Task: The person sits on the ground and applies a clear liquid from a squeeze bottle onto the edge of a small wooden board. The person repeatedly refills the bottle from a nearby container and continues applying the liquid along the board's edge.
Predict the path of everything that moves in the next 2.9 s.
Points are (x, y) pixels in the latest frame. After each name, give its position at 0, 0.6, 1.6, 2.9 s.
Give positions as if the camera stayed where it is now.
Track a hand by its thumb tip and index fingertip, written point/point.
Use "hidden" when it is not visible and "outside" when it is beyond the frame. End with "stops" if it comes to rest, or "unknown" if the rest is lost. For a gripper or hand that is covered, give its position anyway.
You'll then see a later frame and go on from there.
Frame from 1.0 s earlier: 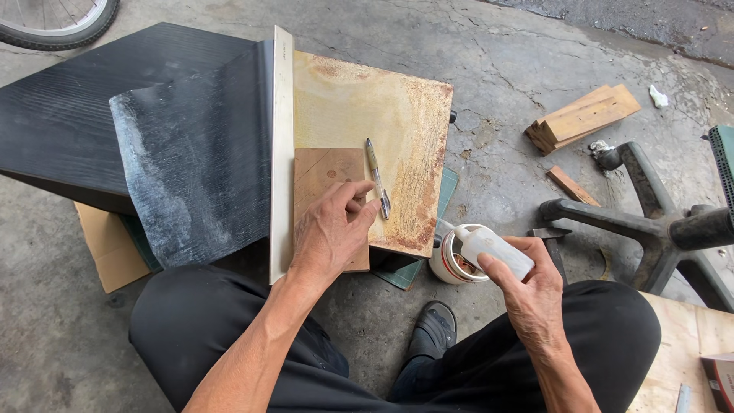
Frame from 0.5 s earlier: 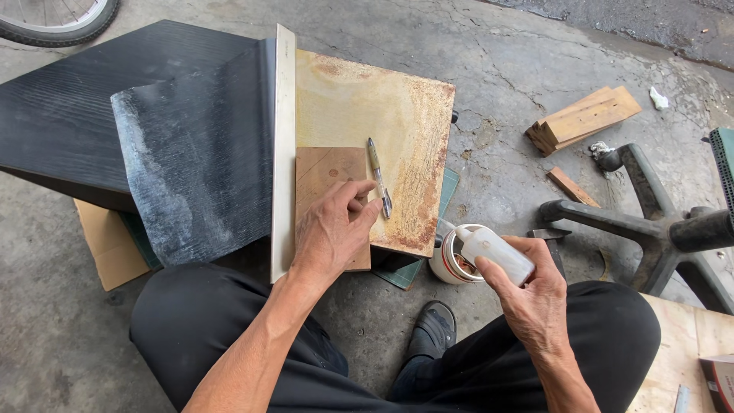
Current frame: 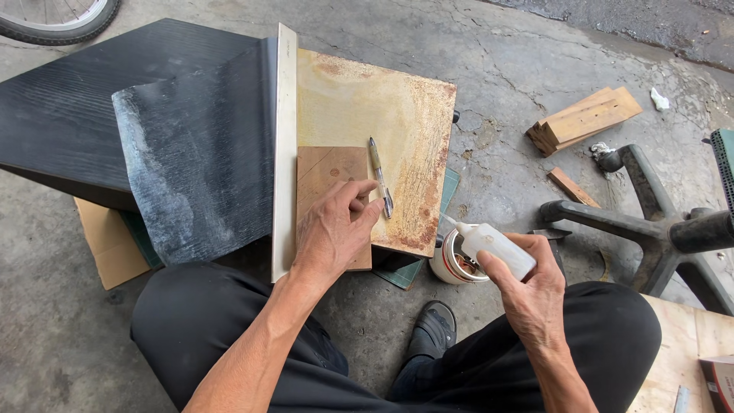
translucent plastic squeeze bottle: (495, 250) (498, 250) (404, 174) (391, 169)
left hand: (377, 205)/(378, 191) (406, 228)/(403, 208) (431, 183)/(395, 174) (413, 174)/(383, 168)
right hand: (483, 255)/(500, 245) (518, 249)/(504, 247) (453, 259)/(446, 258) (461, 252)/(461, 251)

